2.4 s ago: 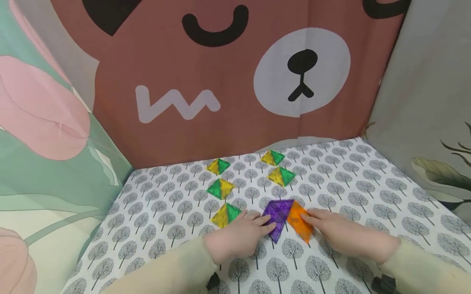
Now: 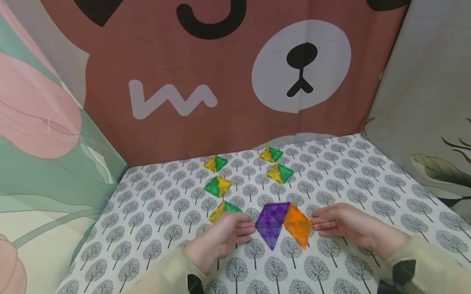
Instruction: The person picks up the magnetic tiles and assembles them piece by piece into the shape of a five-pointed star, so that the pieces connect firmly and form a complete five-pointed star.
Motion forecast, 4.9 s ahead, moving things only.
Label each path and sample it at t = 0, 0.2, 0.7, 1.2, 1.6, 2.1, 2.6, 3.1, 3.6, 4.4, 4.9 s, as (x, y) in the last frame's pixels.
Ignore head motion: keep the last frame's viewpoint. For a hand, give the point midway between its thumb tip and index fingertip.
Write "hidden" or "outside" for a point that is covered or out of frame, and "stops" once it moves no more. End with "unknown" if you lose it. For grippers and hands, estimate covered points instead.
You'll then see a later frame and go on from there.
left hand: (253, 219) (254, 220) (261, 222) (264, 224) (262, 224) (261, 224) (260, 221) (260, 223) (262, 224) (263, 226) (264, 230)
right hand: (317, 217) (315, 217) (308, 218) (307, 219) (308, 220) (309, 221) (307, 220) (306, 220) (304, 221) (305, 220) (305, 217)

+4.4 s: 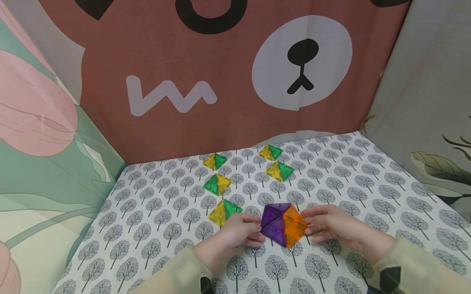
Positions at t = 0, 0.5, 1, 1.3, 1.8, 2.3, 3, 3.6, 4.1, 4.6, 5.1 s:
yellow and green magnetic tile pair: (224, 212) (224, 212) (224, 212) (224, 212) (224, 212) (224, 212) (221, 221) (231, 211) (267, 195) (280, 195) (281, 196)
left hand: (264, 225) (265, 228) (241, 209) (209, 204) (205, 209) (207, 211) (211, 215) (222, 206) (253, 191) (268, 193) (270, 196)
right hand: (306, 219) (306, 216) (290, 186) (260, 188) (250, 199) (246, 204) (240, 212) (250, 204) (282, 189) (293, 191) (291, 194)

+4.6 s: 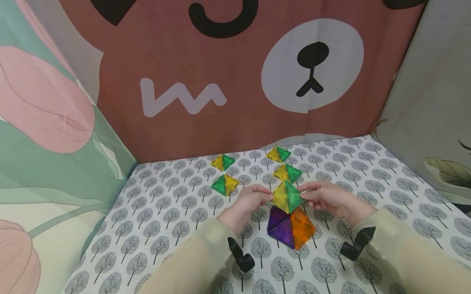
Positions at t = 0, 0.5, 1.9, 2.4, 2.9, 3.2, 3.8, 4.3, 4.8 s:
yellow and green magnetic tile pair: (225, 185) (225, 185) (225, 185) (225, 185) (225, 185) (225, 185) (225, 185) (226, 192) (228, 195)
left hand: (275, 195) (276, 198) (276, 199) (276, 200) (262, 192) (223, 177) (211, 180) (216, 189) (219, 192)
right hand: (300, 193) (299, 196) (298, 198) (296, 198) (297, 190) (278, 174) (242, 176) (242, 185) (243, 189)

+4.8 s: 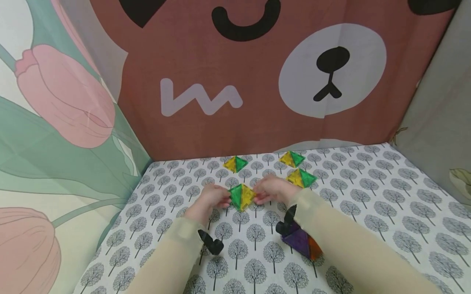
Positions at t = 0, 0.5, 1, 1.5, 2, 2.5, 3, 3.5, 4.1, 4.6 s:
yellow and green magnetic tile pair: (241, 197) (257, 198) (279, 213) (288, 218) (287, 219) (286, 221) stops
yellow and green magnetic tile pair: (302, 178) (302, 178) (302, 178) (302, 178) (302, 178) (302, 178) (302, 178) (302, 178) (302, 178) (293, 174)
left hand: (232, 194) (247, 202) (270, 225) (281, 232) (282, 233) (281, 233) (282, 233) (274, 225) (270, 174) (275, 173)
right hand: (256, 191) (272, 189) (287, 199) (290, 202) (289, 203) (283, 201) (284, 201) (303, 177) (318, 171) (310, 175)

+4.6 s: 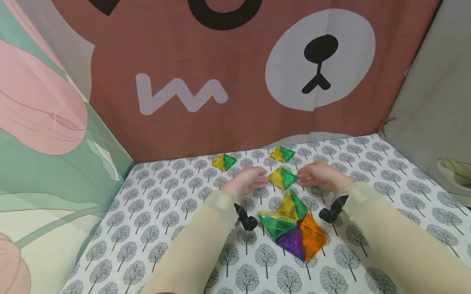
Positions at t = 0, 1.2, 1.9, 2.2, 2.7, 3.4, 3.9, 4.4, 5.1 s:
purple and orange magnetic tile assembly: (302, 238) (302, 238) (302, 238) (302, 238) (302, 238) (302, 238) (302, 238) (313, 240) (303, 233)
yellow and green magnetic tile pair: (283, 178) (276, 183) (278, 194) (283, 226) (292, 253) (292, 249) (293, 249) (297, 250) (287, 246)
left hand: (265, 171) (264, 181) (263, 189) (267, 219) (277, 243) (279, 242) (278, 241) (282, 251) (260, 242)
right hand: (301, 172) (292, 176) (300, 188) (306, 225) (313, 263) (311, 262) (317, 259) (338, 241) (330, 227)

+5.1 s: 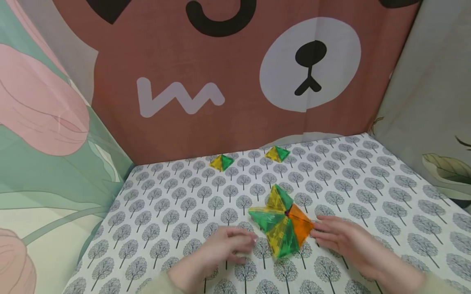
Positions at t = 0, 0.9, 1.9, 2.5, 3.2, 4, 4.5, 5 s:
purple and orange magnetic tile assembly: (297, 224) (266, 199) (260, 202) stops
yellow and green magnetic tile pair: (279, 198) (241, 209) (235, 214) stops
yellow and green magnetic tile pair: (267, 219) (260, 223) stops
yellow and green magnetic tile pair: (283, 239) (284, 216) (280, 216) stops
yellow and green magnetic tile pair: (222, 163) (222, 163) (222, 163) (225, 170) (238, 183) (248, 192) stops
left hand: (257, 234) (235, 194) (204, 155) (216, 167) (231, 185) (241, 194) stops
right hand: (323, 219) (283, 169) (243, 146) (238, 161) (245, 175) (255, 183) (252, 187) (260, 184)

